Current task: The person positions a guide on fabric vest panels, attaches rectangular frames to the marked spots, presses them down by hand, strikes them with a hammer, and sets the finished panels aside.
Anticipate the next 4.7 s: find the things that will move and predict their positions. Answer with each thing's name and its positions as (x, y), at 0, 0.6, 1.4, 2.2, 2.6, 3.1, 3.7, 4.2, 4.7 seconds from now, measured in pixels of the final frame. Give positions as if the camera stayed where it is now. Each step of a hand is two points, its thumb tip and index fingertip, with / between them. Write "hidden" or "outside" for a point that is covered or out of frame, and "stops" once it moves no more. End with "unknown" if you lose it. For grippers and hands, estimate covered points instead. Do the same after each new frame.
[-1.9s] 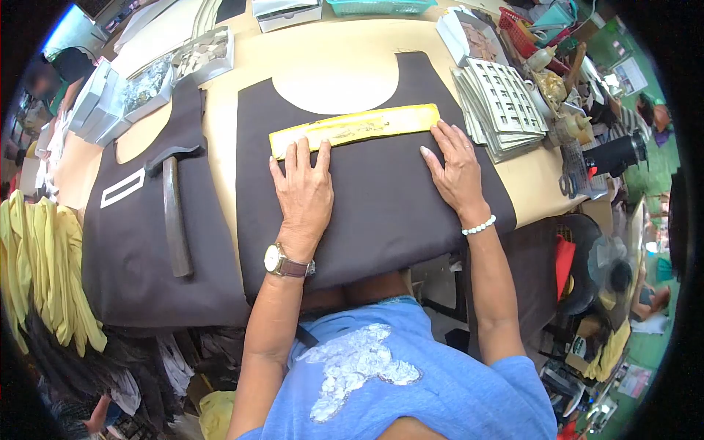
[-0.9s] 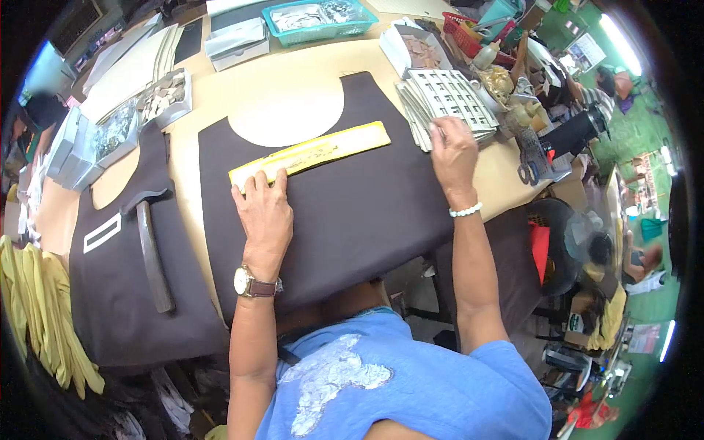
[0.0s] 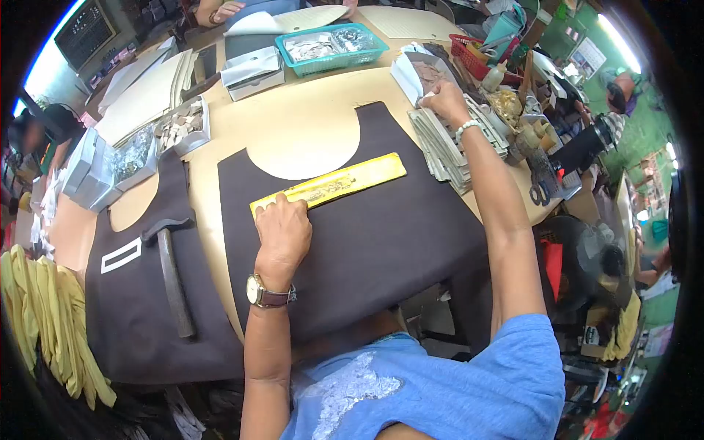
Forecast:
white rectangular frame: hidden hidden hidden (454, 122) (484, 99) (359, 204) (335, 214) stops
left hand: (294, 214)/(300, 207) (293, 216)/(299, 209) (295, 215)/(298, 210) (296, 215)/(296, 211) (295, 215)/(298, 211) (268, 203)/(267, 182) (286, 225)/(272, 183) stops
right hand: (422, 102)/(432, 98) (434, 79)/(438, 86) (463, 165)/(474, 164) (471, 153)/(474, 157) (486, 145)/(479, 136) (400, 181)/(399, 169) (378, 198)/(384, 182) (380, 195)/(387, 179) (383, 194)/(391, 178)

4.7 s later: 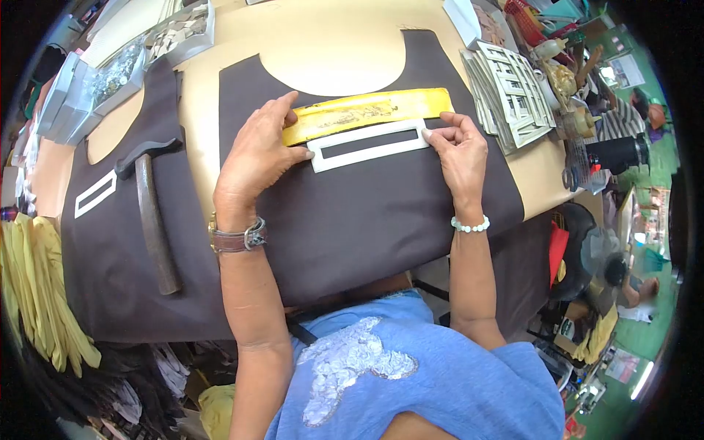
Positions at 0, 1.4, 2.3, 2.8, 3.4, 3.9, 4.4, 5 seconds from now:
yellow guide strip: (364, 110) (364, 110) (364, 110) (364, 110) (339, 75) (335, 64) stops
white rectangular frame: (368, 144) (380, 148) (377, 150) (373, 151) (364, 157) (394, 225) (341, 297) (159, 348)
dark brown fabric vest panel: (374, 200) (374, 200) (374, 200) (374, 200) (369, 200) (382, 243) (357, 236) hidden
left hand: (306, 154)/(294, 95) (298, 185)/(321, 156) (295, 190)/(319, 156) (298, 195)/(306, 163) (269, 193)/(235, 164) (293, 247)/(274, 222) (190, 371)/(140, 347) unknown
right hand: (428, 132)/(439, 117) (354, 163)/(340, 131) (344, 190)/(340, 165) (437, 162)/(425, 143) (354, 75)/(349, 67) (443, 182)/(467, 157) (532, 169)/(529, 170) unknown

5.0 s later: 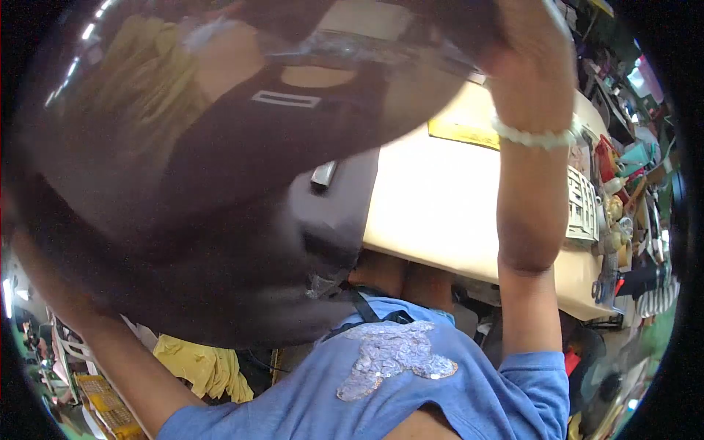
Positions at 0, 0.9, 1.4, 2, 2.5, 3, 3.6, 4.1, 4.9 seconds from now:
white rectangular frame: (355, 172) (205, 159) (244, 124) (281, 95) (288, 98) stops
dark brown fabric vest panel: (242, 176) (255, 190) (152, 277) (286, 170) (293, 164) (293, 164) (292, 161) stops
hammer: (326, 170) (326, 170) (326, 170) hidden hidden hidden hidden hidden (389, 101)
right hand: outside (323, 212)/(298, 165) (240, 297)/(188, 203) (368, 124)/(374, 90) (370, 107)/(376, 82) (370, 106)/(376, 85) (369, 104)/(376, 86) (378, 129)/(380, 125) (380, 109)/(372, 104)

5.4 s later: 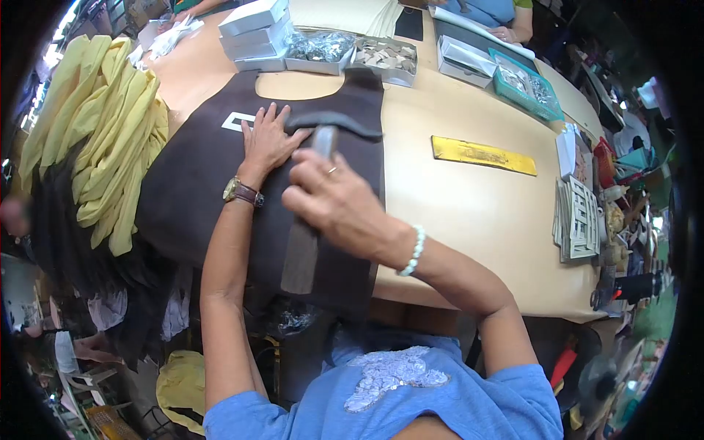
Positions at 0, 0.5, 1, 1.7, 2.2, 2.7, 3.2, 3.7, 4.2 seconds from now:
hammer: (313, 187) (322, 178) stops
left hand: (310, 134)/(283, 108) (299, 131)/(280, 108) (287, 126)/(266, 103) (209, 199)/(182, 185) (474, 291)/(488, 258) (469, 291)/(481, 258) (471, 291)/(482, 260) unknown
right hand: (303, 207)/(300, 199) (313, 189)/(309, 183) (325, 183)/(311, 169) (424, 317)/(429, 295) (533, 318)/(545, 317) (536, 325)/(539, 319) (551, 323)/(549, 325) (555, 328)/(556, 328) (540, 328)/(548, 323)

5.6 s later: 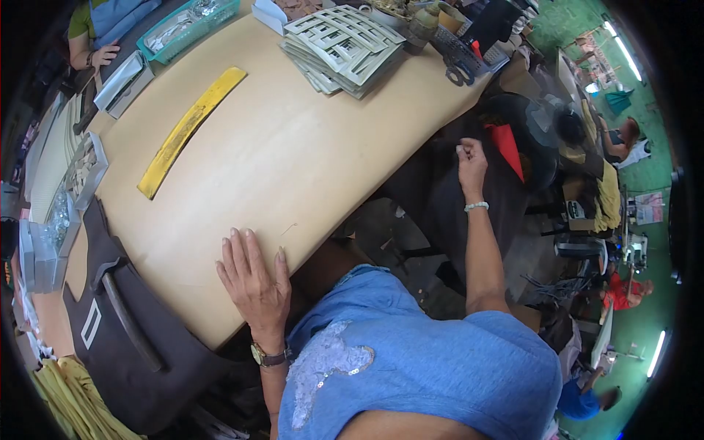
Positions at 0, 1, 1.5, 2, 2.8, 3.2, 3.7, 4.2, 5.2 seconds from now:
dark brown fabric vest panel: (475, 203) (474, 202) (473, 203) (471, 203) (466, 198) (461, 184) (462, 163) (321, 182) (235, 214)
right hand: (459, 146)/(460, 139) (458, 135)/(462, 149) (451, 138)/(452, 141) (452, 138)/(453, 143) (501, 125)/(498, 128) (523, 114)/(514, 113) (455, 52)/(438, 50) (154, 189)/(151, 162) (251, 167)/(251, 123)

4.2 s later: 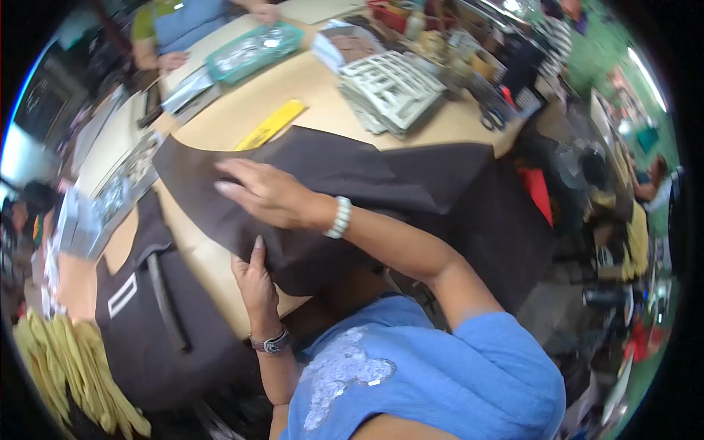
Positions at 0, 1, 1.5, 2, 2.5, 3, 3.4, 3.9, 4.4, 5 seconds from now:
yellow guide strip: (267, 126) (267, 126) (267, 126) (267, 126) (267, 126) (242, 148) (186, 106) (284, 215) (277, 207) (275, 205)
dark brown fabric vest panel: (363, 209) (280, 231) (300, 250) (290, 242) (289, 245) (296, 248) stops
left hand: (260, 239)/(246, 220) (238, 290)/(190, 276) (323, 255)/(292, 227) (323, 242)/(295, 213) (332, 244)/(303, 213) (327, 243)/(302, 214) (326, 244)/(307, 218) (276, 260)/(256, 250) (247, 263)/(225, 249) (247, 265)/(231, 249)
right hand: (226, 189)/(223, 168) (305, 188)/(308, 152) (334, 147)/(346, 119) (332, 105)/(331, 74) (297, 134)/(302, 112) (240, 139)/(241, 130) (206, 76)/(204, 76) (347, 175)/(347, 156) (361, 169)/(358, 152) (362, 170)/(358, 151)

